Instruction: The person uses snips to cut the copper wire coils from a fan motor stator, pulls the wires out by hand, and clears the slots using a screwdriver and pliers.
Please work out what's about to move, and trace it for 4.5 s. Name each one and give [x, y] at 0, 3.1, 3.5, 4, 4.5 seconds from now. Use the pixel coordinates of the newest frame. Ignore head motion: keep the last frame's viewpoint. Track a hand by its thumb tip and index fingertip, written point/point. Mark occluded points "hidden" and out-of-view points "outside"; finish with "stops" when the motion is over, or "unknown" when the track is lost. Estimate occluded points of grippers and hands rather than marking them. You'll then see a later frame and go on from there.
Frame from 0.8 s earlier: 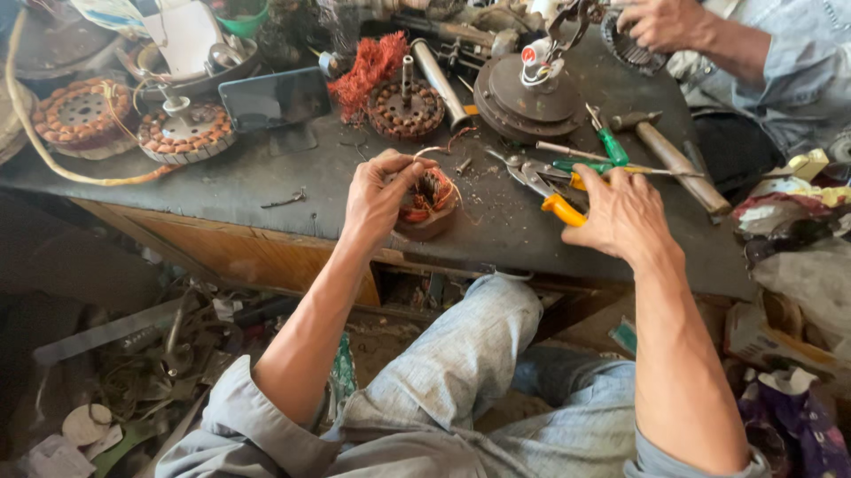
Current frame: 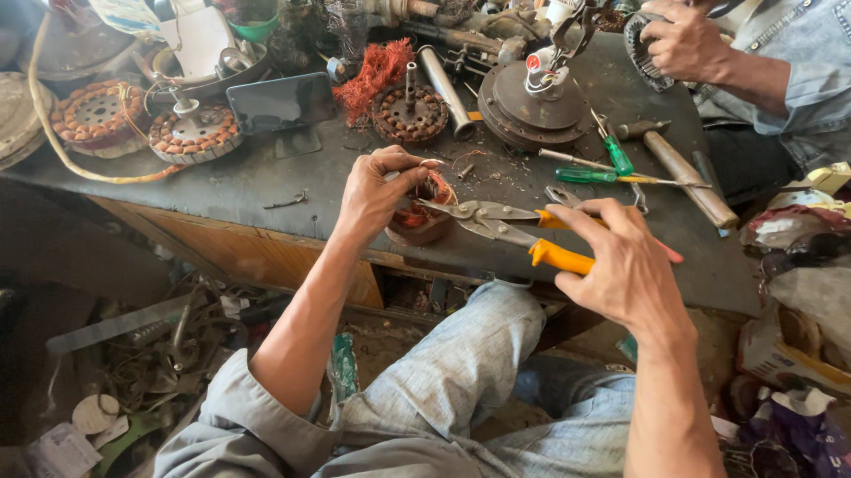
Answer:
brown ring stator with cut copper coils: [422, 212] [424, 196] [424, 196] [415, 197] [441, 190]
yellow-handled snips: [521, 230] [618, 221] stops
left hand: [426, 172]/[433, 161] [558, 319]/[556, 211] [389, 177]/[353, 129] [425, 246]/[409, 157] [439, 188]/[410, 141]
right hand: [564, 274]/[553, 207] [654, 179]/[673, 151] [531, 190]/[536, 153] [492, 205]/[496, 180] [496, 208]/[498, 175]

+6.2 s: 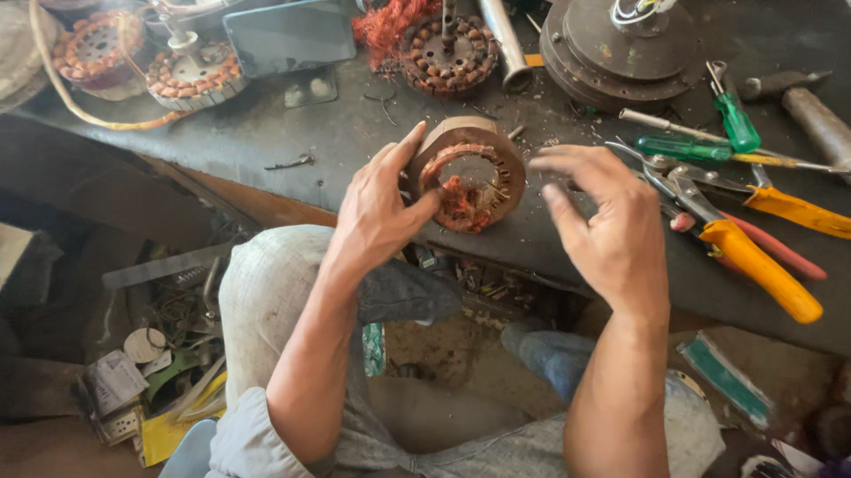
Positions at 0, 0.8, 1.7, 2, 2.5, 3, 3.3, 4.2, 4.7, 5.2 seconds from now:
brown ring stator with cut copper coils: [467, 174] [468, 187] [472, 189] [478, 186] [485, 167] [490, 172] [485, 169] [447, 175] [444, 167] [452, 169]
left hand: [438, 193]/[418, 122] [447, 247]/[419, 140] [451, 255]/[420, 141] [456, 248]/[425, 134] [455, 208]/[412, 122] [459, 217]/[419, 120] [464, 201]/[420, 109] [434, 186]/[416, 99] [434, 164]/[401, 97] [452, 170]/[429, 100]
right hand: [545, 191]/[538, 159] [469, 221]/[503, 132] [476, 193]/[501, 138] [484, 194]/[498, 131] [522, 179]/[519, 116] [554, 191]/[556, 142] [515, 208]/[539, 133] [476, 209]/[476, 129] [484, 191]/[479, 123] [617, 196]/[650, 126]

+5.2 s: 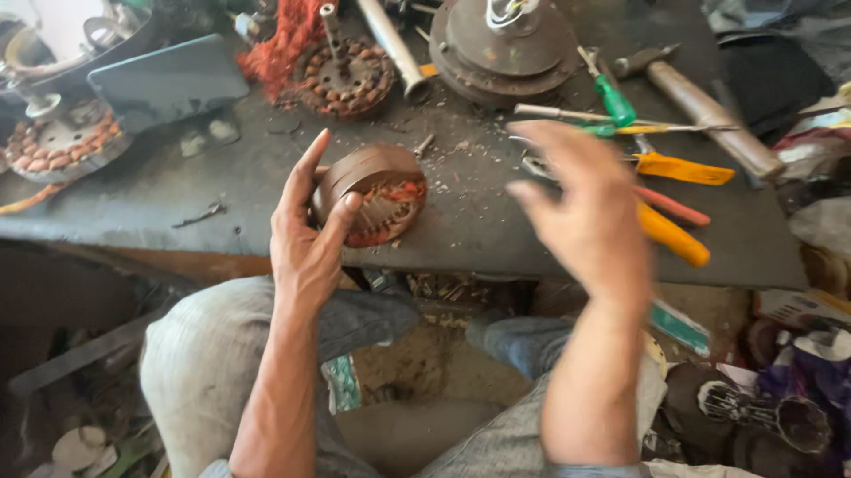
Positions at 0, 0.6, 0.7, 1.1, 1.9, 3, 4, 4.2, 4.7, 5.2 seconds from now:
brown ring stator with cut copper coils: [372, 194] [375, 191] [374, 191] [376, 193] [372, 192] [373, 193] [393, 174] [398, 176] [411, 188] [393, 200]
yellow-handled snips: [641, 186] [677, 152] [667, 160] [648, 175] stops
red-handled pliers: [620, 195] [620, 195] [620, 195] [598, 197] [562, 216] [391, 260] [420, 247] [416, 253] [426, 271] [424, 305]
left hand: [360, 198]/[324, 136] [364, 189]/[337, 137] [364, 188]/[337, 137] [361, 189]/[338, 138] [355, 184]/[346, 166] [356, 188]/[355, 182] [381, 198]/[343, 142] [408, 188]/[364, 122] [436, 178]/[412, 134] [405, 161]/[397, 144]
right hand: [514, 196]/[523, 130] [689, 185]/[713, 159] [688, 201]/[698, 178] [606, 222]/[623, 181] [553, 278]/[550, 232] [438, 275]/[374, 250] [424, 293]/[416, 271] [422, 300]/[411, 275] [445, 312]/[424, 251] [457, 339]/[411, 297]

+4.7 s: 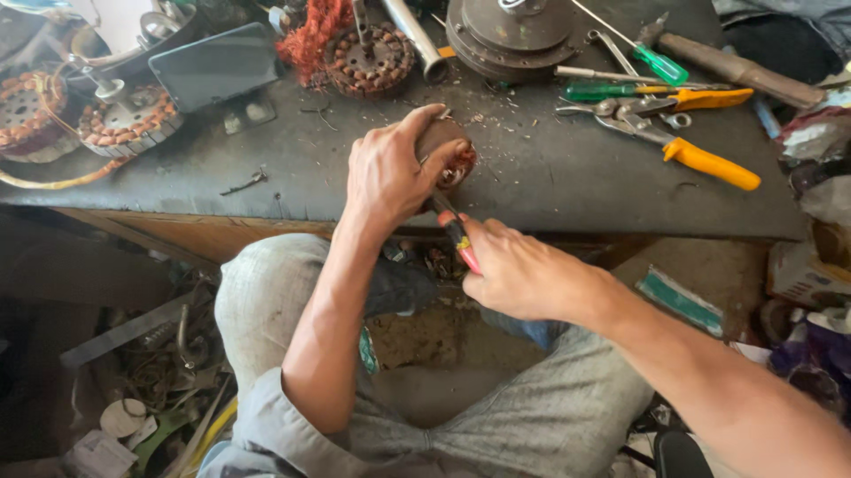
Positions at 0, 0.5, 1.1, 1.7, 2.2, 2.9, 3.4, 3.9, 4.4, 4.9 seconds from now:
brown ring stator with cut copper coils: [440, 155] [423, 166] [426, 165] [424, 168] [430, 156] [425, 163] [425, 166] stops
red-handled pliers: [455, 230] [454, 257] [451, 237] [448, 239] [475, 220] [455, 267] [465, 260] [462, 259] [488, 286] [490, 282]
left hand: [463, 144]/[441, 105] [435, 127]/[427, 115] [439, 130]/[430, 116] [447, 141]/[432, 120] [443, 115]/[426, 94] [442, 128]/[425, 115] [445, 130]/[427, 122] [443, 129]/[426, 122] [439, 120]/[424, 128] [440, 132]/[430, 123]
right hand: [473, 269]/[452, 214] [485, 288]/[441, 256] [484, 257]/[431, 228] [461, 265]/[439, 245] [489, 242]/[485, 213] [471, 315]/[445, 270] [507, 284]/[450, 261] [476, 297]/[458, 276] [501, 329]/[493, 295] [542, 318]/[497, 304]

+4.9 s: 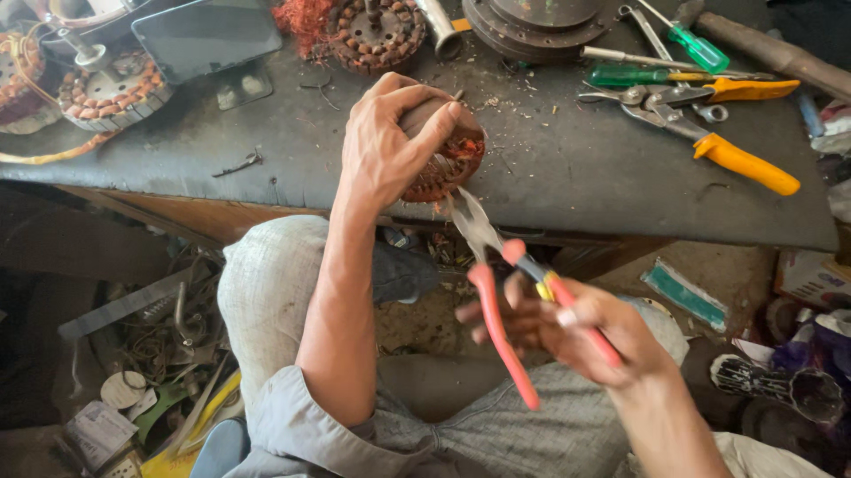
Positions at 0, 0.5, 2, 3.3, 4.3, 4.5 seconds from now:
red-handled pliers: [505, 275] [457, 217] [479, 256] [492, 274] [435, 213] [435, 213]
right hand: [563, 319]/[513, 301] [497, 236]/[442, 212] [510, 296]/[469, 247] [508, 322]/[498, 288] [469, 232]/[414, 212] [458, 238]/[417, 215]

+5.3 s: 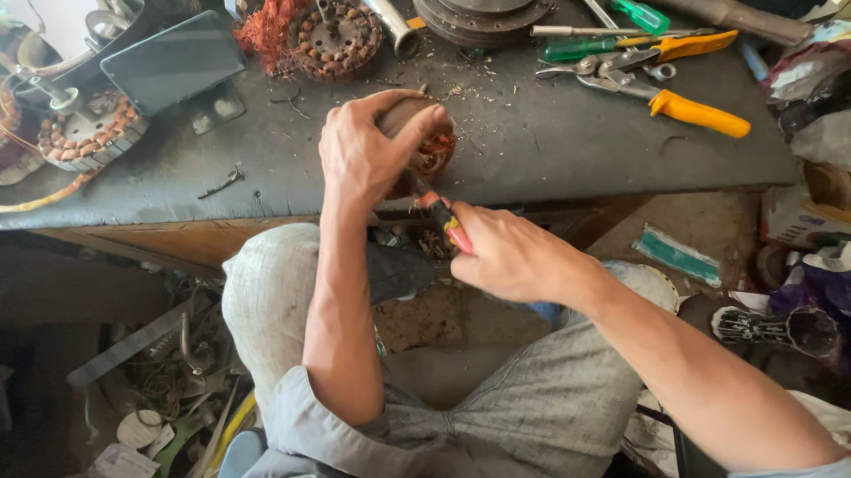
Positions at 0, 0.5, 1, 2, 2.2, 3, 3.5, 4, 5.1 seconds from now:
red-handled pliers: [439, 211] [463, 228] [435, 217] [462, 225] [457, 259] [514, 297] [597, 212] [529, 111] [528, 108]
left hand: [442, 109]/[415, 96] [430, 119]/[408, 91] [430, 121]/[407, 92] [444, 121]/[418, 98] [424, 96]/[408, 91] [439, 113]/[413, 109] [439, 115]/[414, 107] [451, 104]/[415, 107] [446, 108]/[407, 109]
right hand: [463, 256]/[461, 228] [507, 252]/[442, 229] [469, 237]/[418, 214] [481, 268]/[465, 214] [473, 292]/[451, 249] [531, 328]/[511, 315] [625, 259]/[598, 233] [503, 154]/[510, 135] [420, 251]/[430, 200]

